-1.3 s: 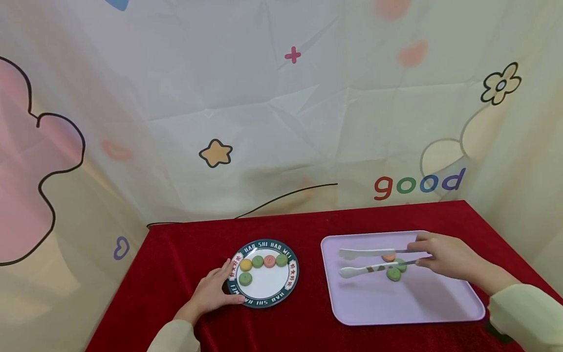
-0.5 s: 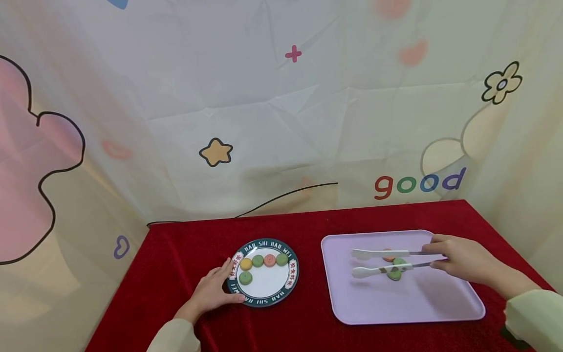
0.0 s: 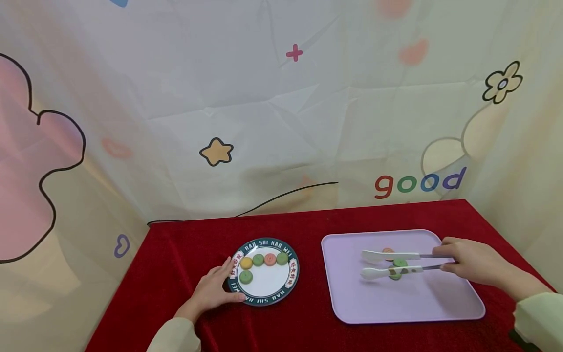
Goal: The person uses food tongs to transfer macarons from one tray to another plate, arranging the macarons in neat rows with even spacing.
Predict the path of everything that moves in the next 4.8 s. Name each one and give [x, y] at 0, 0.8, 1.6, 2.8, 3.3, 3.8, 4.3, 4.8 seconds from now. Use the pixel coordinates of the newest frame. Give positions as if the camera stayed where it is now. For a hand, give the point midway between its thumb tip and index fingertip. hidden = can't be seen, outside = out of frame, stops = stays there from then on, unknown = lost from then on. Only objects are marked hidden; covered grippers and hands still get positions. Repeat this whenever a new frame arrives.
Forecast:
white food tongs: [409, 263] [417, 265] [427, 268] [433, 269] stops
right hand: [427, 259] [438, 261] [448, 264] [456, 265] stops

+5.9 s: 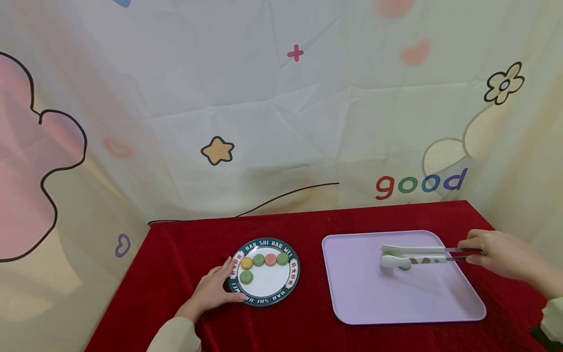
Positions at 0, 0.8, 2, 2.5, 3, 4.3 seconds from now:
white food tongs: [428, 255] [414, 251] [392, 251] [382, 251] [372, 252] [344, 254]
green macaron: [389, 255] [374, 251] [353, 251] [344, 252] [335, 254] [308, 257]
right hand: [452, 253] [437, 246] [412, 244] [403, 245] [393, 245] [365, 246]

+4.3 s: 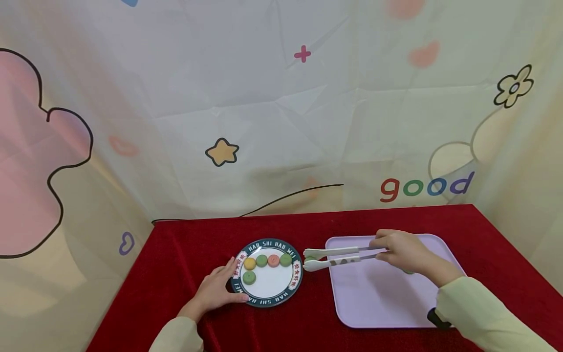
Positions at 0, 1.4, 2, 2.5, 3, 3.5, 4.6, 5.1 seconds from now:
white food tongs: [348, 256] [327, 261] [321, 263] [315, 265] [311, 267] [307, 266] [299, 266] [296, 266]
green macaron: [311, 259] [291, 266] [286, 268] [280, 271] [277, 273] [273, 272] [265, 273] [261, 274]
right hand: [369, 249] [350, 252] [343, 255] [338, 256] [334, 257] [330, 257] [320, 255] [318, 255]

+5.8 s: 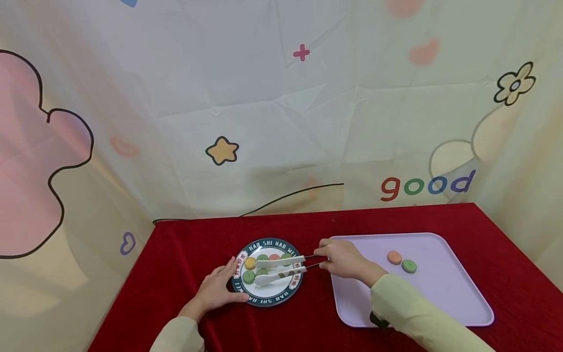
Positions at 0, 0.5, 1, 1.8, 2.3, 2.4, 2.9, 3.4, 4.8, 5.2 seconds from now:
white food tongs: [296, 266] [300, 266] [307, 267] [317, 267] [325, 265] [327, 265] [337, 262] [348, 262] [384, 260] [393, 261]
right hand: [318, 255] [320, 256] [328, 258] [339, 258] [347, 255] [349, 255] [359, 252] [369, 252] [403, 257] [413, 259]

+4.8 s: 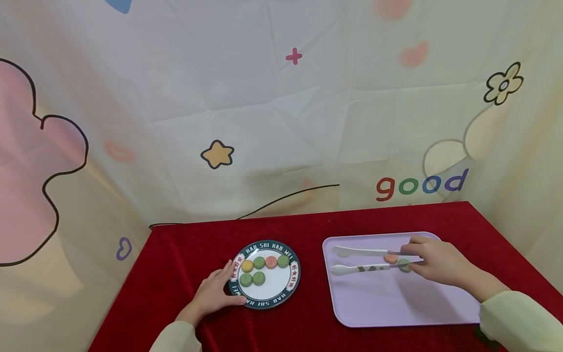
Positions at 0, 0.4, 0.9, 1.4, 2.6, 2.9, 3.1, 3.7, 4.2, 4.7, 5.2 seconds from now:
white food tongs: [380, 260] [389, 260] [401, 260] [410, 258] [423, 257] [426, 257] stops
right hand: [398, 256] [408, 258] [419, 260] [428, 259] [444, 257] stops

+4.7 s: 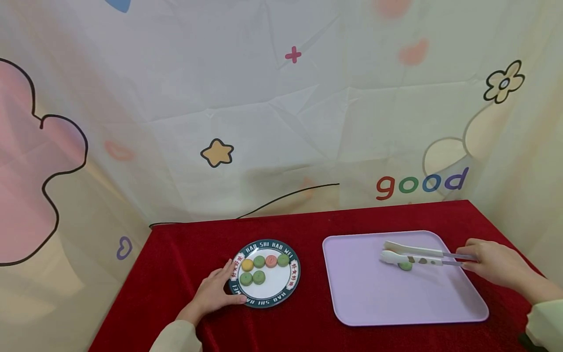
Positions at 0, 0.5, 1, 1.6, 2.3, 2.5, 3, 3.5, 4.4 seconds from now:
white food tongs: [428, 256] [428, 256] [425, 252] [416, 252] [402, 252] [398, 254] [386, 254] [377, 254] [357, 254]
peach-orange macaron: [391, 250] [390, 250] [386, 247] [377, 247] [362, 250] [356, 251] [346, 253] [336, 253] [318, 256]
right hand: [448, 259] [448, 258] [444, 254] [436, 252] [423, 251] [418, 251] [408, 250] [397, 250] [379, 249]

